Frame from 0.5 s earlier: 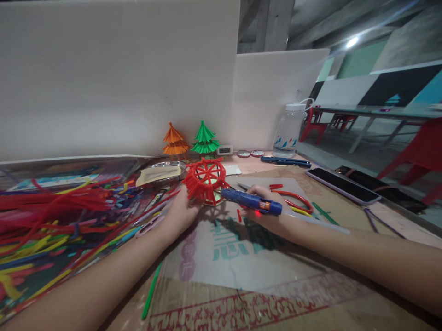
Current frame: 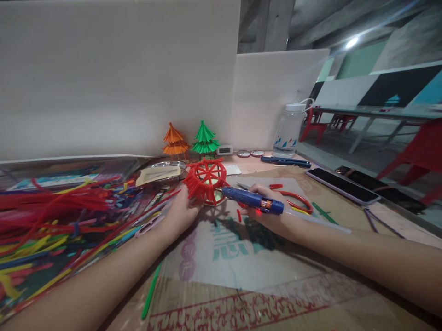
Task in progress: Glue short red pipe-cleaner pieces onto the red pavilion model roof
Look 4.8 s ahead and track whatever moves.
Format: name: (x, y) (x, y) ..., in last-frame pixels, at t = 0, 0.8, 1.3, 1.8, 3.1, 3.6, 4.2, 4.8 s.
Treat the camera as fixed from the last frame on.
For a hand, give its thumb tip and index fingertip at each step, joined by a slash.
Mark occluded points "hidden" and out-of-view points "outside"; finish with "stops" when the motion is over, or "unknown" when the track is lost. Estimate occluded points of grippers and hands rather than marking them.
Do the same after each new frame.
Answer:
blue hot glue gun: (253, 200) (253, 200) hidden hidden (243, 158) stops
short red pipe-cleaner piece: hidden hidden hidden hidden (239, 215) (232, 194) (224, 186) (222, 185)

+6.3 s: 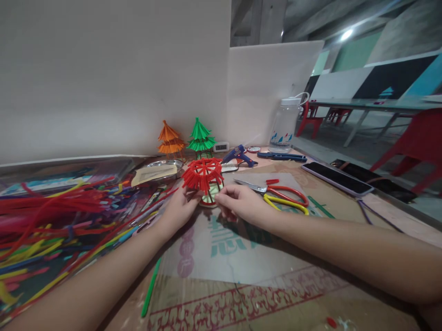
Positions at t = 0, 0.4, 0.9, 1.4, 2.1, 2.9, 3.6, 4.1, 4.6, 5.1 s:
blue hot glue gun: (239, 155) (239, 155) (239, 155) (239, 155) (238, 155) (256, 158) (249, 187) (247, 191) stops
left hand: (205, 194)/(205, 185) (207, 192)/(207, 181) (206, 193)/(208, 183) (204, 194)/(207, 186) (206, 196)/(205, 182) (203, 191)/(200, 177) (196, 190)/(195, 176) (198, 191)/(196, 178) (199, 192)/(196, 179) (201, 191)/(197, 178)
right hand: (213, 196)/(219, 205) (214, 194)/(211, 176) (211, 194)/(209, 180) (219, 184)/(218, 170) (242, 164)/(245, 154) (248, 163)/(243, 162) (240, 197)/(245, 195) (239, 200)/(243, 193) stops

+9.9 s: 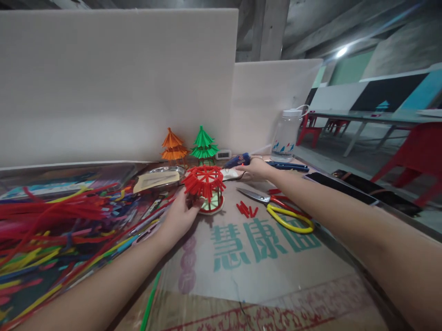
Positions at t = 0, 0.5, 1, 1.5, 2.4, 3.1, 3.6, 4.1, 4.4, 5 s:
short red pipe-cleaner piece: hidden hidden hidden (245, 199) (228, 204) (226, 193) (224, 193) (220, 194) (219, 194) hidden
left hand: (203, 199)/(202, 189) (204, 198)/(202, 186) (205, 198)/(202, 187) (204, 199)/(203, 188) (207, 199)/(205, 187) (210, 202)/(209, 190) (208, 203)/(208, 192) (208, 203)/(209, 193) stops
right hand: (236, 168)/(240, 168) (250, 169)/(252, 169) (247, 212)/(243, 221) (246, 195)/(240, 197) (227, 210)/(228, 208) (223, 198)/(226, 207) (222, 197)/(223, 207) (218, 198)/(221, 208) (216, 199)/(219, 208) (216, 213)/(223, 220)

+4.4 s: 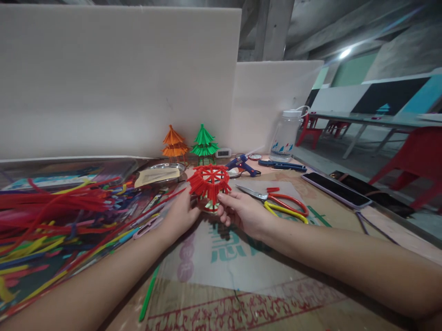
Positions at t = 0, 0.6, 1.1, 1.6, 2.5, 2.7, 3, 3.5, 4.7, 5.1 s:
blue hot glue gun: (242, 165) (242, 165) (242, 165) (242, 165) (240, 163) (240, 164) (241, 161) (259, 162) (252, 189) (252, 189)
right hand: (215, 195)/(218, 204) (215, 208)/(221, 215) (217, 198)/(213, 186) (222, 195)/(215, 190) (249, 170)/(252, 159) (242, 171)/(244, 162) (242, 170)/(245, 168) (250, 169)/(248, 168) (244, 196)/(245, 189) (244, 197)/(243, 190)

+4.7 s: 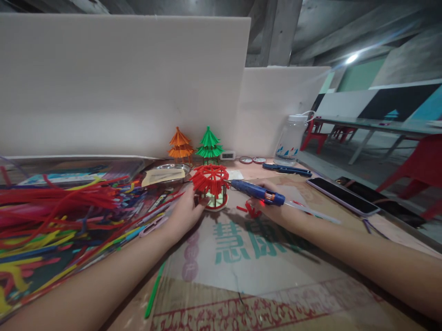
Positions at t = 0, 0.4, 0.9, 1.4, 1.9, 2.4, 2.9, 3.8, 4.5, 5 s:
blue hot glue gun: (257, 192) (257, 192) (256, 193) (255, 193) (255, 192) (254, 193) (259, 193) (243, 166) (248, 167) (248, 167)
right hand: (249, 199)/(250, 192) (249, 200)/(248, 192) (248, 200)/(249, 193) (248, 200)/(248, 193) (247, 201)/(249, 194) (248, 200)/(250, 194) (249, 199)/(252, 194) (244, 173)/(246, 171) (251, 203)/(244, 209) (240, 206)/(237, 207)

